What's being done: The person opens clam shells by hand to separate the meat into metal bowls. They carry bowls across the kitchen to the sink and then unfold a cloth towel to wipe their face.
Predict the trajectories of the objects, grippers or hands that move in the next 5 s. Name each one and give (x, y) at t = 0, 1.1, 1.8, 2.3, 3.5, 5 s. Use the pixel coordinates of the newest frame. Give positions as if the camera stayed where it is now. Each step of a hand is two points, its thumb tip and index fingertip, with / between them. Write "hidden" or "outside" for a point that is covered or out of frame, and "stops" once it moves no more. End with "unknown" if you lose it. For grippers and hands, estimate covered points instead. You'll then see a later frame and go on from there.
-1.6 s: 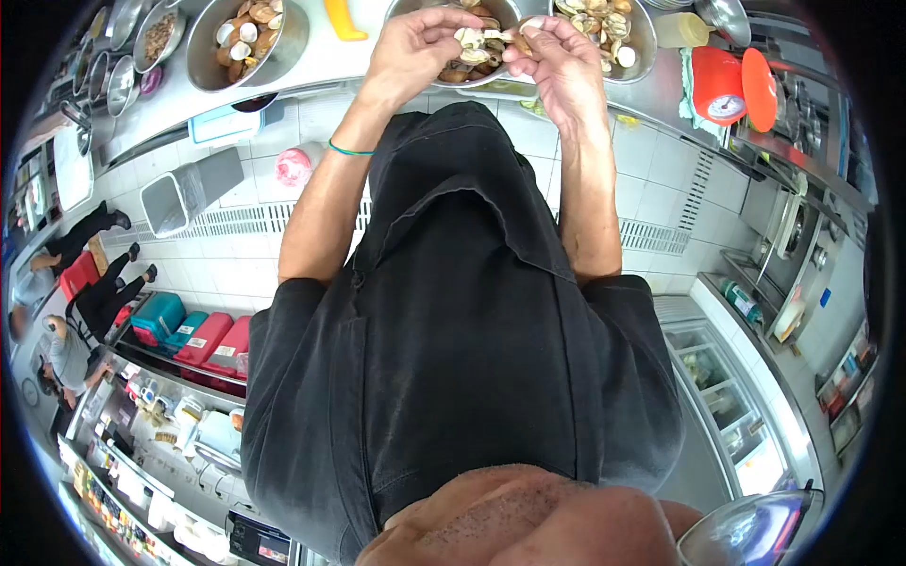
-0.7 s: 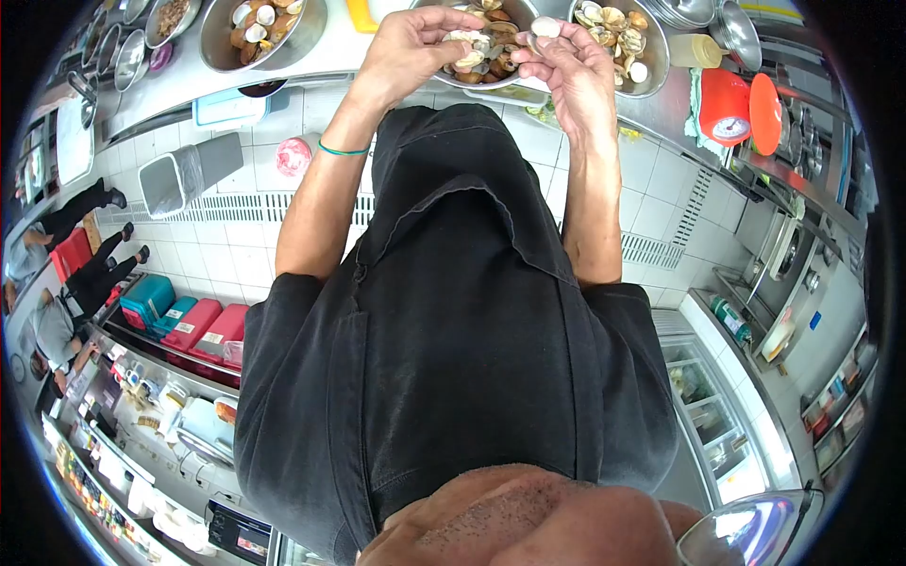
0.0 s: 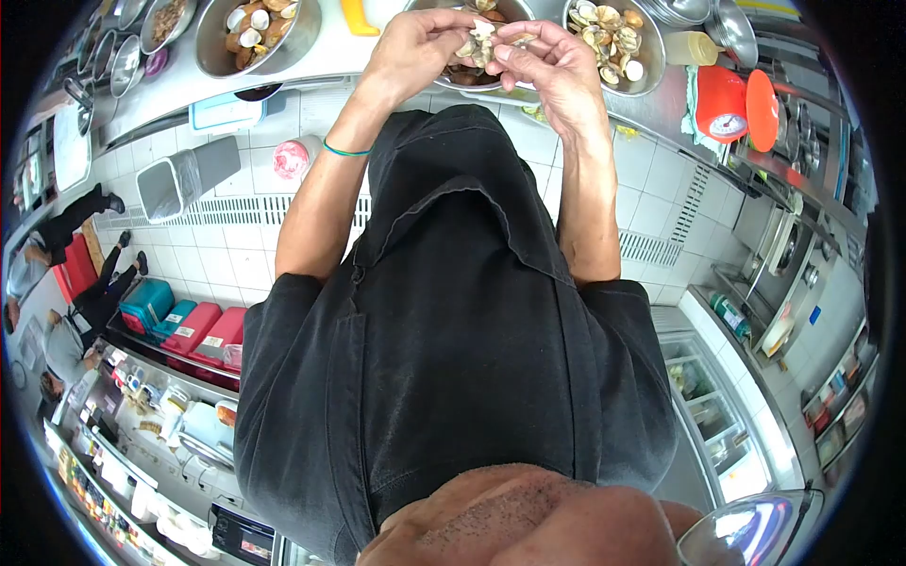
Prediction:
opened clam with pale meat: (480, 44) (621, 61) (627, 48) hidden hidden hidden
left hand: (468, 39)/(477, 25) (607, 47)/(633, 38) (613, 14)/(621, 10) (515, 43)/(503, 26) (224, 148)/(225, 141) (462, 55)/(484, 16)
right hand: (501, 49)/(500, 32) (619, 80)/(640, 55) (620, 76)/(644, 55) (517, 47)/(526, 7) (437, 46)/(444, 15) (481, 44)/(478, 35)

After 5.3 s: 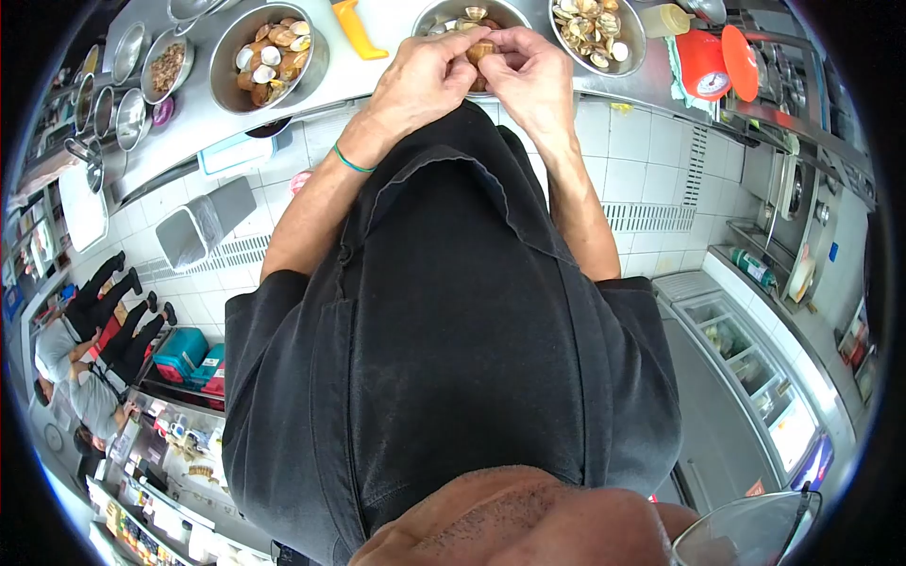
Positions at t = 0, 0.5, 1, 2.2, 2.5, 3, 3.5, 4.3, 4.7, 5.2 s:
small brown clam: (480, 52) (468, 50) (455, 48) hidden hidden hidden hidden hidden hidden hidden
opened clam with tan meat: hidden hidden hidden hidden hidden (437, 44) (476, 32) (481, 38) stops
left hand: (458, 68)/(481, 32) (466, 57)/(476, 23) (433, 34)/(439, 4) (390, 28)/(382, 16) (390, 54)/(384, 44) (391, 52)/(385, 42) (461, 25)/(464, 13) (472, 30)/(477, 20) (474, 33)/(475, 16) (462, 40)/(471, 23)
right hand: (484, 56)/(487, 41) (477, 46)/(476, 35) (461, 50)/(460, 35) (604, 12)/(629, 8) (448, 45)/(453, 35) (443, 45)/(451, 31) (495, 23)/(492, 21) (501, 30)/(490, 18) (500, 32)/(495, 21) (502, 42)/(500, 25)

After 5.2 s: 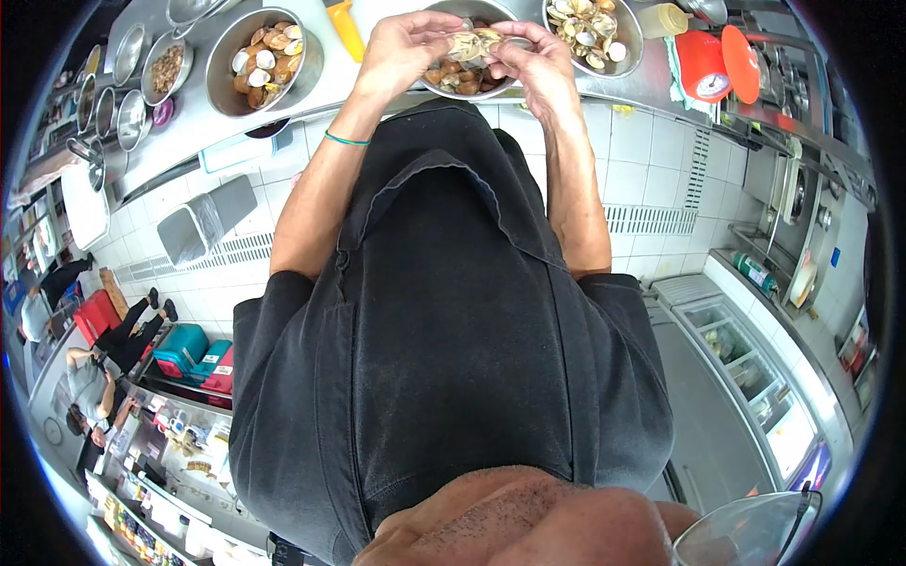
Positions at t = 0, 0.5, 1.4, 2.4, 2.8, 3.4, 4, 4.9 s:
brown and white clam: hidden hidden hidden (474, 16) (443, 23) (446, 33) (446, 41) (493, 43)
left hand: (450, 42)/(460, 25) (442, 42)/(464, 26) (419, 36)/(424, 18) (446, 26)/(448, 12) (436, 11)/(450, 17) (443, 36)/(445, 19) (448, 53)/(449, 25) (502, 52)/(507, 34)
right hand: (491, 44)/(489, 26) (487, 51)/(484, 27) (494, 63)/(484, 42) (473, 26)/(473, 27) (468, 43)/(452, 26) (450, 42)/(453, 23) (456, 36)/(448, 23) (507, 57)/(501, 43)

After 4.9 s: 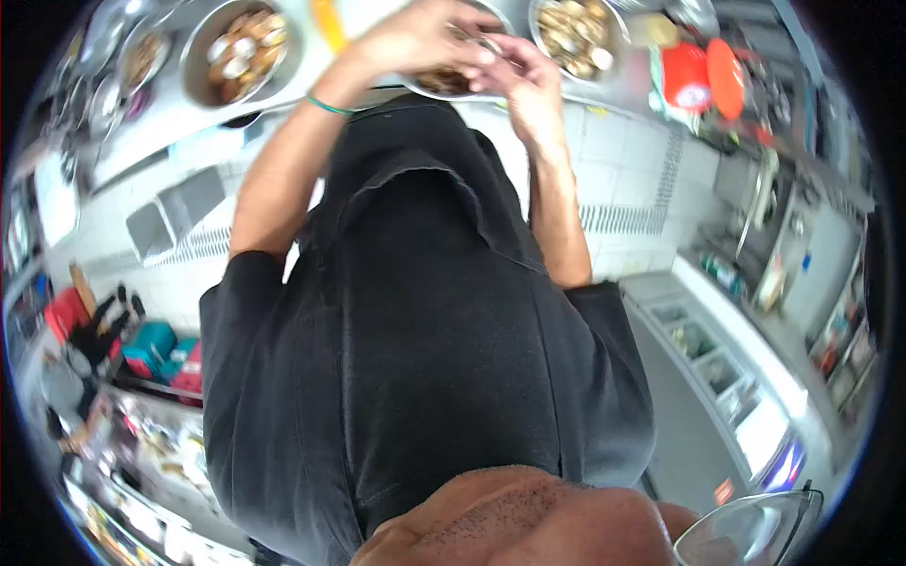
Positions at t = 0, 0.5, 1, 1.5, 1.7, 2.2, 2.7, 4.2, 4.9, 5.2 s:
small white clam shell: hidden hidden hidden hidden hidden hidden hidden (455, 24) (376, 35) (364, 36)
left hand: (490, 55)/(496, 36) (166, 224)/(165, 211) (187, 176)/(171, 170) (339, 87)/(336, 64) (363, 66)/(364, 42) (371, 60)/(371, 38) (373, 53)/(373, 30) (437, 20)/(457, 17) (377, 22)/(385, 22) (360, 12)/(372, 13)
right hand: (494, 60)/(489, 45) (486, 42)/(485, 27) (459, 72)/(444, 29) (438, 51)/(439, 36) (463, 47)/(468, 39) (448, 19)/(448, 19) (446, 25)/(452, 17) (460, 23)/(456, 17) (442, 42)/(442, 29) (437, 34)/(436, 29)

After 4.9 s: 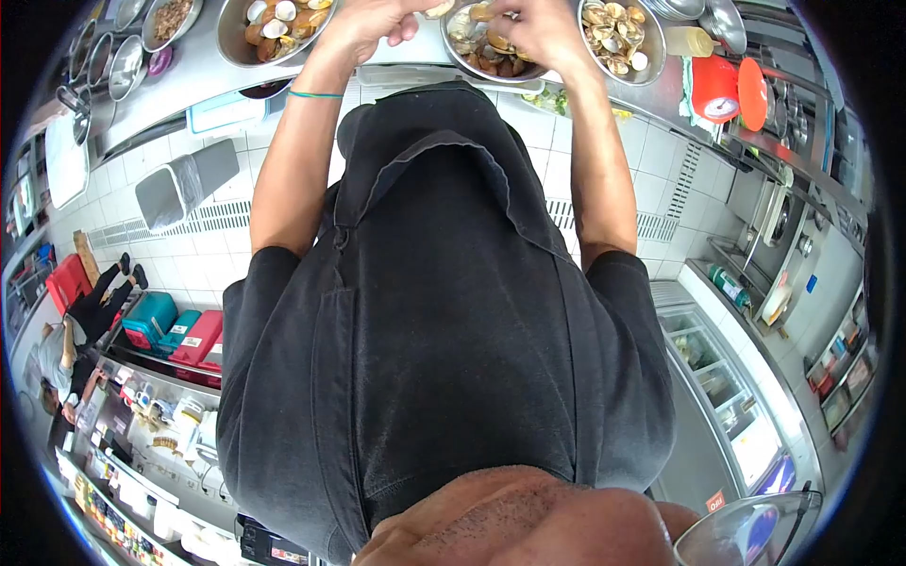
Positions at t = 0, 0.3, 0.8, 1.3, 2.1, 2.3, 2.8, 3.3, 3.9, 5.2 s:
small cream-colored clam: hidden hidden hidden hidden hidden hidden (517, 1) (512, 17) (492, 14) (447, 4)
left hand: outside outside outside outside outside outside (475, 21)/outside (509, 20)/(516, 10) (489, 16)/(496, 10) outside
right hand: (498, 25)/(498, 12) (493, 16)/(490, 12) (494, 35)/(494, 26) (519, 30)/(521, 11) (644, 62)/(657, 54) (516, 30)/(515, 16) (506, 5)/(512, 9) (526, 20)/(529, 25) (515, 1)/(516, 9) (518, 3)/(504, 7)

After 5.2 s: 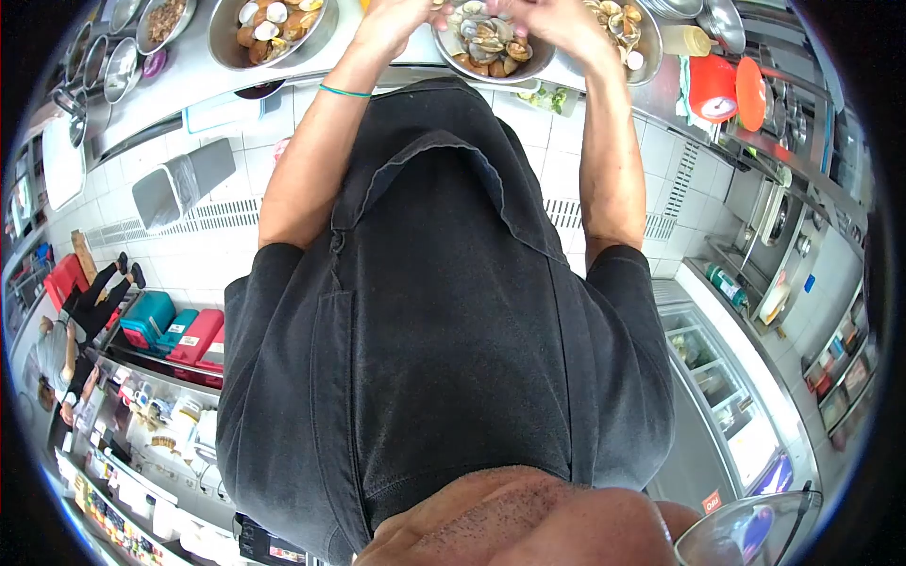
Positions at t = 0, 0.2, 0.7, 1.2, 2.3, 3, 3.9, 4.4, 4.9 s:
small steel bowl of opened clams: (623, 38) (623, 38) (623, 38) (623, 38) (623, 38) (623, 38) (623, 38) (620, 49) (743, 164)
small cream-colored clam: (436, 4) (422, 5) outside (473, 8) outside (467, 14) hidden hidden hidden
large tan clam: hidden hidden (494, 25) (500, 35) (507, 7) (527, 16) hidden hidden hidden
left hand: outside outside (486, 7)/(480, 4) (501, 12)/(486, 7) (492, 7)/outside (492, 31)/outside (680, 57)/(672, 25) (514, 41)/(508, 18) (374, 168)/(368, 160)
right hand: (508, 3)/(495, 6) (495, 42)/(495, 39) (514, 51)/(511, 39) (530, 34)/(538, 35) (509, 16)/outside (532, 13)/outside (643, 120)/(637, 116) (614, 71)/(603, 68) (736, 191)/(728, 177)

